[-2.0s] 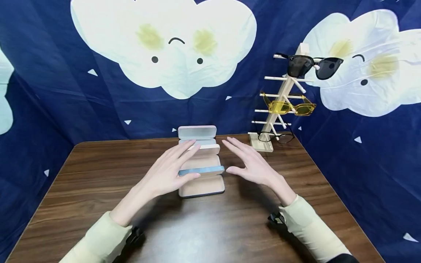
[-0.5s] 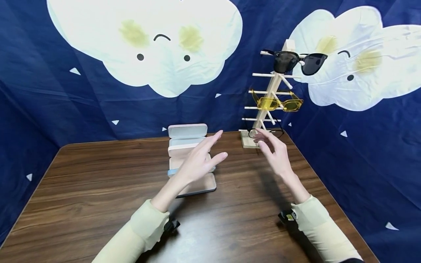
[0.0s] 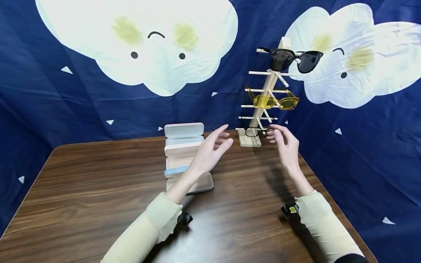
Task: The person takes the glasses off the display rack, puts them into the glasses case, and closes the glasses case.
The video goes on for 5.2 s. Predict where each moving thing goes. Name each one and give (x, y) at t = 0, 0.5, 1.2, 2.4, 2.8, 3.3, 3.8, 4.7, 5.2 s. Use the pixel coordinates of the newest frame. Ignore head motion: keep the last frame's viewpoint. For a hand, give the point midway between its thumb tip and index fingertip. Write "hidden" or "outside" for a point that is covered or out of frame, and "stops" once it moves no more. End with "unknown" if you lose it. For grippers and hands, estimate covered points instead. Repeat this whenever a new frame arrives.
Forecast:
black-framed clear eyeglasses: (262, 131) (262, 131) (262, 131) (262, 131) (263, 132) (263, 137) (259, 147) (234, 153) (207, 159)
left hand: (224, 133) (229, 128) (233, 125) (240, 129) (241, 129) (240, 133) (234, 141) (208, 149) (182, 157)
right hand: (268, 128) (281, 122) (284, 119) (273, 128) (275, 130) (277, 134) (274, 143) (249, 146) (226, 149)

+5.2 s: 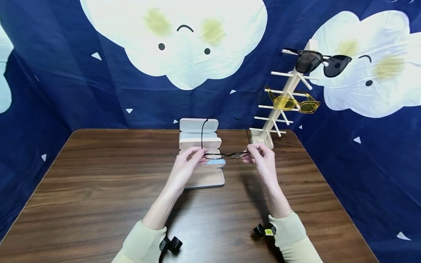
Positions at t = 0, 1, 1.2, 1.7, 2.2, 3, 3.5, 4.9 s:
black-framed clear eyeglasses: (226, 155) (206, 160) (206, 161) (206, 165) stops
left hand: (199, 151) (177, 156) (178, 158) (177, 161) (176, 161) (174, 155) (178, 154) (183, 160)
right hand: (243, 147) (223, 152) (223, 154) (223, 159) stops

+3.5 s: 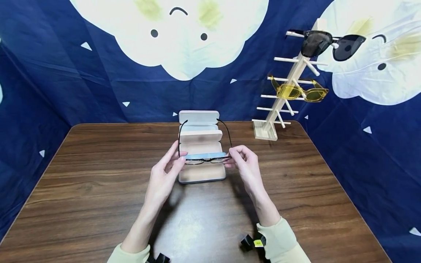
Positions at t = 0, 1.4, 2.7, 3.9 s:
left hand: (174, 149) (180, 155) (182, 160) (179, 161)

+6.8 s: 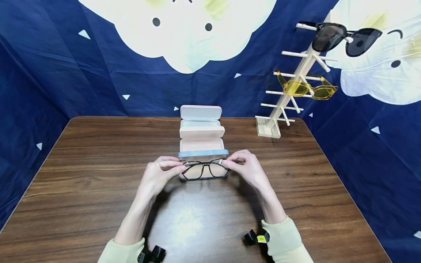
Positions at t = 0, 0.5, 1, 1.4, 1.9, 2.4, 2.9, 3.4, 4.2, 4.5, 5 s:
left hand: (178, 167) (179, 168) (176, 166) (177, 164) (176, 164) (177, 165) (177, 164) (175, 164) (170, 148) (172, 149) (178, 152)
right hand: (219, 164) (218, 167) (216, 166) (217, 165) (217, 165) (216, 165) (217, 164) (218, 164) (227, 149) (226, 147) (220, 152)

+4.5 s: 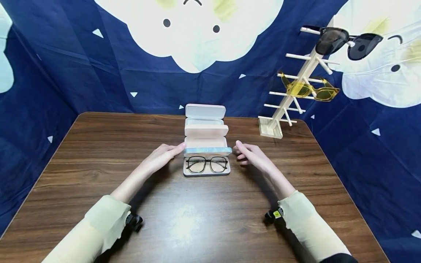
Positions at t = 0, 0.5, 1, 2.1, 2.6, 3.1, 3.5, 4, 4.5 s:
left hand: (178, 146) (183, 149) (180, 154) (183, 159) (185, 160) (184, 157) (183, 157) (183, 158) (184, 164)
right hand: (230, 145) (224, 150) (221, 152) (219, 158) (220, 157) (219, 161) (218, 161) (217, 163) (218, 166)

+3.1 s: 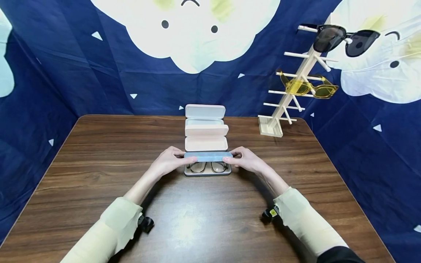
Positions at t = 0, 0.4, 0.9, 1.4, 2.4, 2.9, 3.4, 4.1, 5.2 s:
blue glasses case: (208, 161) (208, 162) (208, 162) (208, 164) (208, 173) (208, 175) (211, 176) stops
left hand: (185, 157) (184, 157) (184, 159) (184, 164) (183, 175) (185, 172) (201, 155) (232, 137) (274, 95)
right hand: (219, 160) (219, 161) (218, 163) (219, 166) (220, 176) (223, 170) (245, 154) (285, 138) (331, 103)

